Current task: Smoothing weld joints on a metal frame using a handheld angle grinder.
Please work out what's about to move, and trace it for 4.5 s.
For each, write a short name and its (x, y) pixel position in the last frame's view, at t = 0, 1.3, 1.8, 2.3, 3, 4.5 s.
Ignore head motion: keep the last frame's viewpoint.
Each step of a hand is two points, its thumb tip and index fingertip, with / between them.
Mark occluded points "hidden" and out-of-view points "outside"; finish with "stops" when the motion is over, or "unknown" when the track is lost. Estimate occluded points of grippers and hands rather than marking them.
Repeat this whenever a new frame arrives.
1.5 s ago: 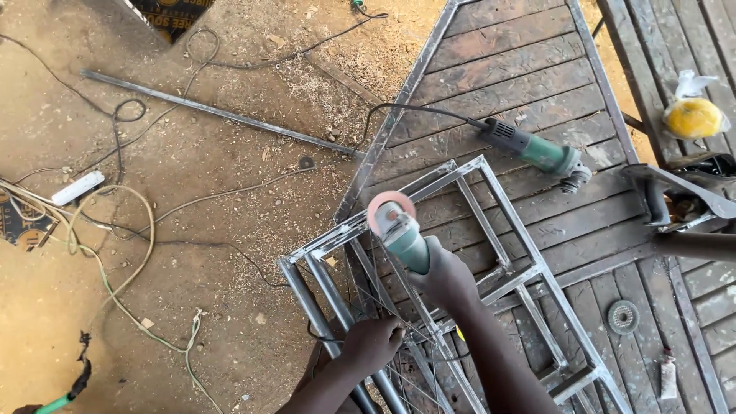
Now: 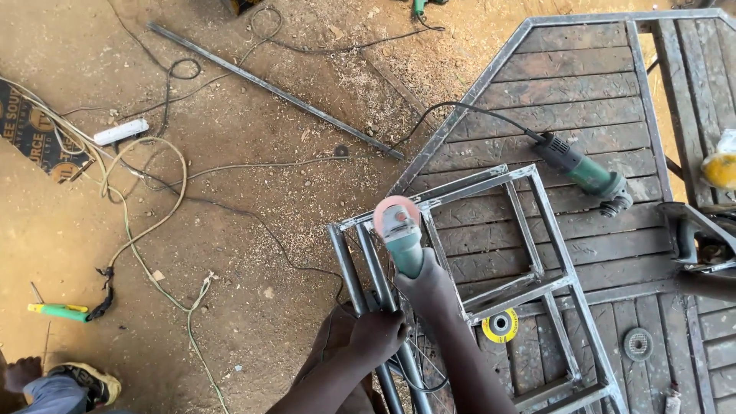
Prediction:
green angle grinder with pink disc: (404, 241) (398, 243) (401, 246) (399, 243) (527, 201) (469, 307)
welded metal frame: (477, 322) (479, 323) (480, 322) (479, 321) (475, 321) (486, 337)
left hand: (410, 326)/(399, 324) (407, 323)/(399, 322) (409, 323)/(399, 322) (408, 320)/(398, 322) (411, 321)/(403, 316) (399, 342)/(386, 344)
right hand: (398, 277)/(417, 267) (397, 275)/(410, 265) (401, 277)/(418, 263) (397, 275)/(417, 262) (504, 219)/(520, 217) (455, 339)/(473, 331)

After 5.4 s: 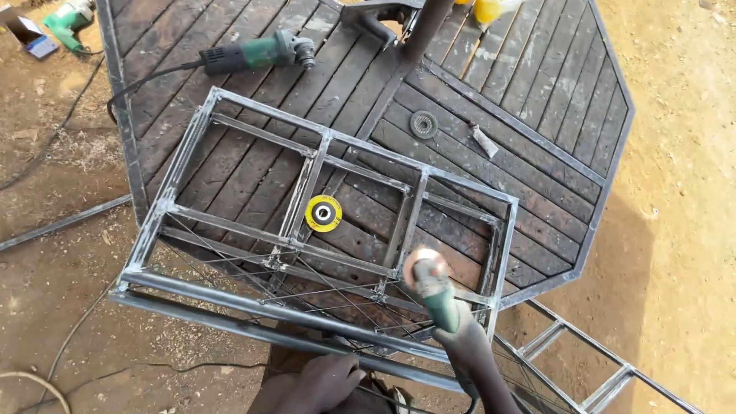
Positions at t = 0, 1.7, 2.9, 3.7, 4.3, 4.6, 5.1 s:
green angle grinder with pink disc: (438, 297) (443, 231) (413, 288) (352, 128) (330, 181) (335, 160) (355, 140)
welded metal frame: (316, 239) (320, 245) (315, 252) (304, 236) (307, 234) (305, 234) (301, 231)
left hand: (364, 373)/(349, 377) (403, 338)/(393, 339) (402, 363)/(393, 364) (339, 295)/(333, 295) (352, 309)/(341, 314) (344, 303)/(339, 292) (339, 303)/(329, 306)
right hand: (436, 333)/(446, 312) (461, 223)/(440, 238) (425, 320)/(425, 291) (345, 156)/(365, 144) (342, 215)/(346, 195) (339, 187)/(343, 169) (350, 169)/(367, 158)

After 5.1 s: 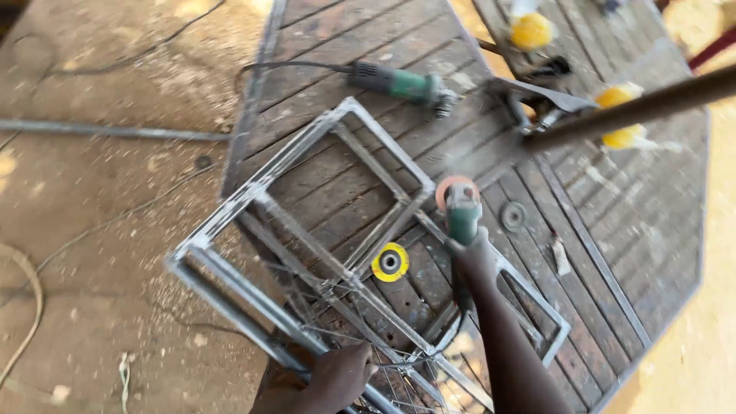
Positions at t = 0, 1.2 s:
green angle grinder with pink disc: (461, 219) (511, 393)
welded metal frame: (366, 276) (387, 295)
left hand: (377, 370)/(365, 368) (363, 386)/(343, 385)
right hand: (445, 244)/(464, 240) (510, 386)/(505, 380)

